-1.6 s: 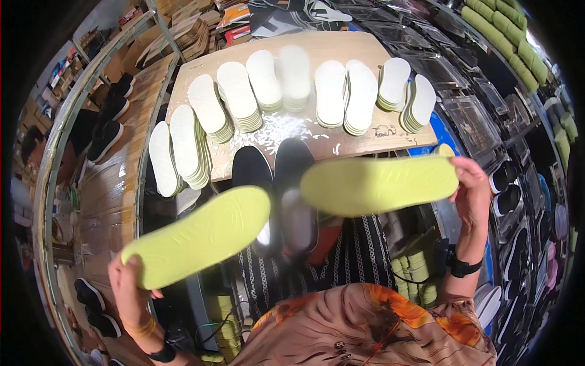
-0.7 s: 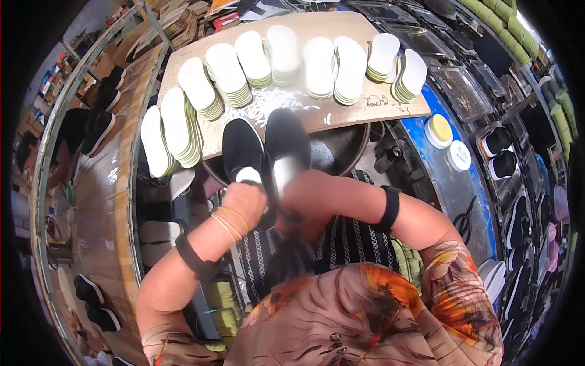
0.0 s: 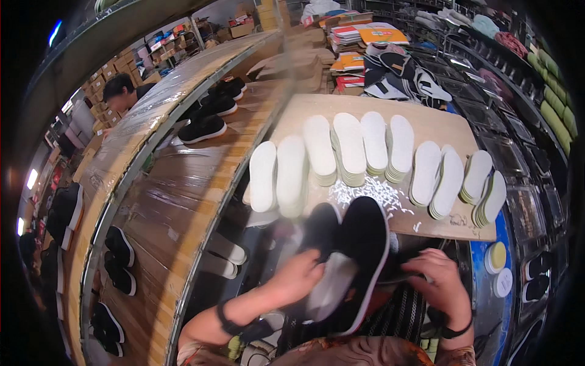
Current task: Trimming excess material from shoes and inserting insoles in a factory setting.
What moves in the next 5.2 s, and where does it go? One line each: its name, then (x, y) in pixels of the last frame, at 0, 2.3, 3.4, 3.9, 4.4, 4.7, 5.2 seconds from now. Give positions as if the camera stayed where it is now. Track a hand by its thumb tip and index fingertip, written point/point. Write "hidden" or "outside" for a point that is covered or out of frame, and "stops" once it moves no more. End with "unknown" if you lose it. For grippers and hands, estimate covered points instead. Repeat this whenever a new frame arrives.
pair of black slip-on shoes: (346, 256) (180, 147) stops
pair of black shoes with orange soles: hidden hidden (350, 247) (317, 261) (304, 282) (308, 278) (311, 264)
black scissors: hidden hidden (480, 341) (478, 342) (400, 286) (396, 288) (393, 296)
left hand: (320, 266)/(314, 263) (355, 267)/(354, 262) (367, 262)/(345, 265) (306, 275)/(298, 272) (303, 286)/(310, 275) (298, 284)/(304, 274) (292, 265)/(294, 260)
right hand: (405, 280)/(402, 269) (544, 257)/(547, 248) (475, 349)/(479, 352) (476, 347)/(489, 338) (400, 301)/(400, 276) (399, 306)/(402, 286) (394, 314)/(399, 288)

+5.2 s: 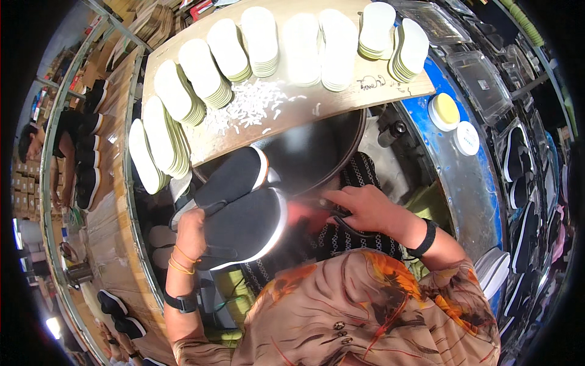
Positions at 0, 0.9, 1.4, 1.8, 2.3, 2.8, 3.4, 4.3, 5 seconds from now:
pair of black shoes with orange soles: (236, 206) (212, 191) (255, 170) (260, 172) (260, 172) (260, 172) (260, 172) (252, 165) (258, 162)
green and white insole: (303, 49) (303, 49) (303, 49) (300, 37) (296, 38) (164, 238) (232, 214) (233, 188) (239, 185)
green and white insole: (337, 48) (337, 48) (337, 48) (336, 41) (336, 44) (362, 143) (265, 211) (270, 176) (270, 176)
black scissors: (324, 205) (466, 214) stops
left hand: (208, 225)/(207, 219) (213, 216)/(214, 208) (260, 168)/(254, 147) (307, 88)/(304, 67) (284, 44)/(281, 43) (110, 267)/(121, 259) (253, 257)/(250, 237) (253, 236)/(258, 220) (263, 189)/(253, 179)
right hand: (333, 227)/(322, 195) (371, 187)/(367, 162) (332, 142)/(330, 121) (334, 93)/(338, 81) (337, 89)/(330, 72) (463, 156)/(455, 133) (288, 251)/(268, 246) (307, 234)/(297, 216) (282, 209)/(277, 203)

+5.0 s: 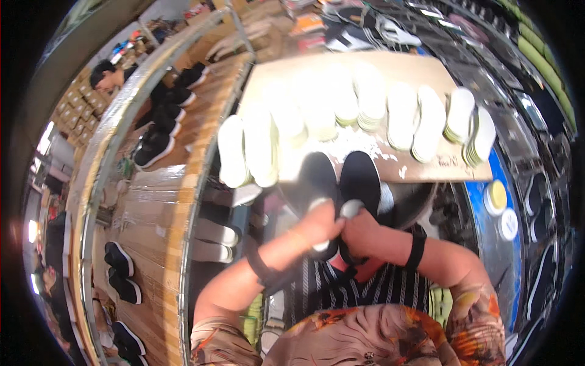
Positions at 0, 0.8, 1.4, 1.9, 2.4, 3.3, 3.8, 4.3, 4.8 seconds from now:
pair of black shoes with orange soles: (338, 197) (228, 111) (168, 101) (158, 124) (149, 147) stops
pair of black shoes with black soles: hidden hidden hidden (542, 178) (528, 183) (340, 206) (343, 195) (308, 228) (322, 246)
green and white insole: (320, 209) (191, 111) hidden hidden hidden hidden hidden hidden hidden
green and white insole: (352, 210) (221, 88) hidden hidden hidden hidden hidden hidden hidden
black scissors: (492, 291) (492, 291) (492, 291) (492, 291) (492, 291) (492, 291) (494, 289) (415, 228) (397, 243)
left hand: (340, 219)/(332, 209) (230, 130)/(211, 135) (170, 101)/(166, 91) (351, 227)/(350, 225) (346, 227)/(343, 224) (302, 204)/(300, 200) (345, 207)/(332, 211) (290, 240)/(275, 236) (296, 251)/(286, 245)
right hand: (350, 242)/(347, 236) (400, 221)/(405, 223) (398, 231)/(405, 230) (515, 200)/(522, 190) (536, 176)/(538, 179) (437, 238)/(441, 225) (493, 299)/(501, 295) (423, 246)/(415, 219) (396, 257)/(396, 232)

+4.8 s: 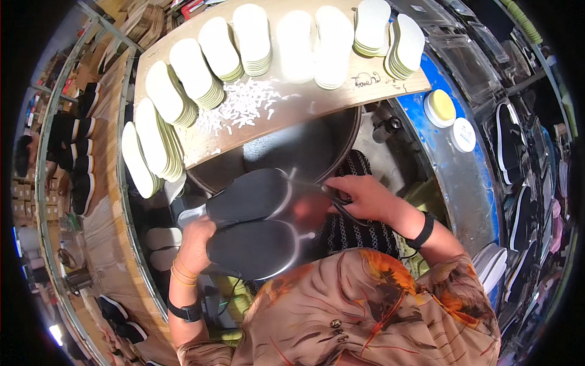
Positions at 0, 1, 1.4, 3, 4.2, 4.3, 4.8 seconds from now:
pair of black shoes with black soles: (249, 224) (199, 201) (197, 201) (118, 323) (143, 353) stops
pair of black shoes with black soles: hidden hidden hidden hidden hidden (484, 91) (427, 81)
black scissors: (329, 194) (315, 207) (272, 207) (261, 231) hidden hidden hidden
left hand: (225, 241)/(214, 238) (195, 215)/(203, 210) (213, 251)/(223, 244) (127, 322)/(120, 316) (294, 199)/(284, 190) (295, 199)/(284, 190) (276, 182)/(277, 165)
right hand: (332, 212)/(324, 183) (326, 223)/(320, 200) (293, 222)/(289, 197) (294, 219)/(285, 202) unknown

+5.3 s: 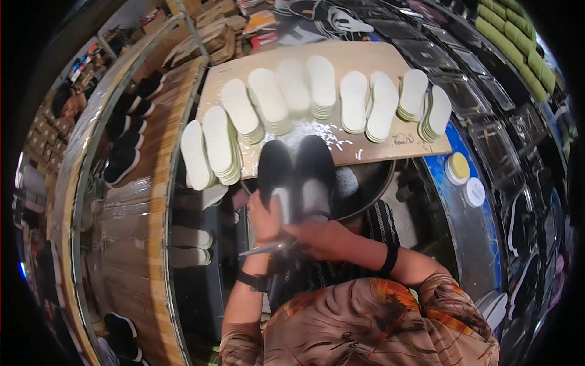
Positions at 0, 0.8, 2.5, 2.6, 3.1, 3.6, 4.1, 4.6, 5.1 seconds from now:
pair of black shoes with black soles: (295, 183) (301, 190) (245, 211) (244, 212) (259, 207) (173, 241) (136, 272) (115, 290) (115, 290)
black scissors: (274, 247) (374, 197) (324, 225) (323, 226) (319, 232) (329, 211) (316, 231) (332, 225) (330, 238)
left hand: (275, 197)/(260, 192) (300, 201)/(294, 206) (265, 244)/(270, 245) (267, 254)/(272, 254) (289, 216)/(297, 217) (176, 260)/(174, 261) (122, 280)/(115, 272) (232, 240)/(230, 225) (312, 268)/(315, 259)
right hand: (308, 247)/(291, 230) (374, 217)/(372, 201) (334, 242)/(333, 223) (333, 241)/(332, 224) (329, 248)/(323, 224) (332, 226)/(326, 207) (314, 245)/(321, 226) (343, 238)/(336, 216) (333, 251)/(331, 228)

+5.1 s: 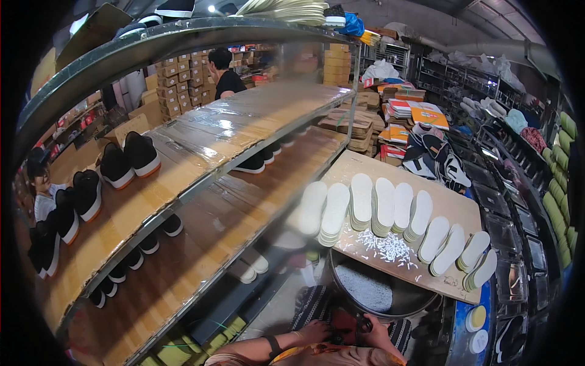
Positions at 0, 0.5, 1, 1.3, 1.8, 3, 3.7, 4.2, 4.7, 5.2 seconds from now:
pair of black slip-on shoes: hidden hidden hidden hidden hidden (510, 311) (453, 278) (374, 278) (359, 279) (368, 292)
black scissors: (361, 322) (343, 335) (341, 334) (342, 334) (342, 336) hidden hidden (381, 301) (405, 307) (398, 311)
left hand: (324, 339)/(330, 334) (326, 339)/(329, 334) (330, 341)/(327, 335) (329, 340)/(330, 331) (322, 339)/(332, 331) (367, 305)/(368, 301) (381, 288)/(385, 282) (344, 266)/(335, 269) (330, 284)/(333, 281) (333, 289)/(343, 284)
right hand: (357, 332)/(366, 315) (348, 341)/(351, 326) (350, 341)/(353, 324) (353, 340)/(354, 326) (351, 338)/(353, 324) (510, 329)/(521, 313) (439, 316)/(455, 287) (376, 316)/(385, 293) (399, 314)/(404, 299) (393, 319)/(397, 306)

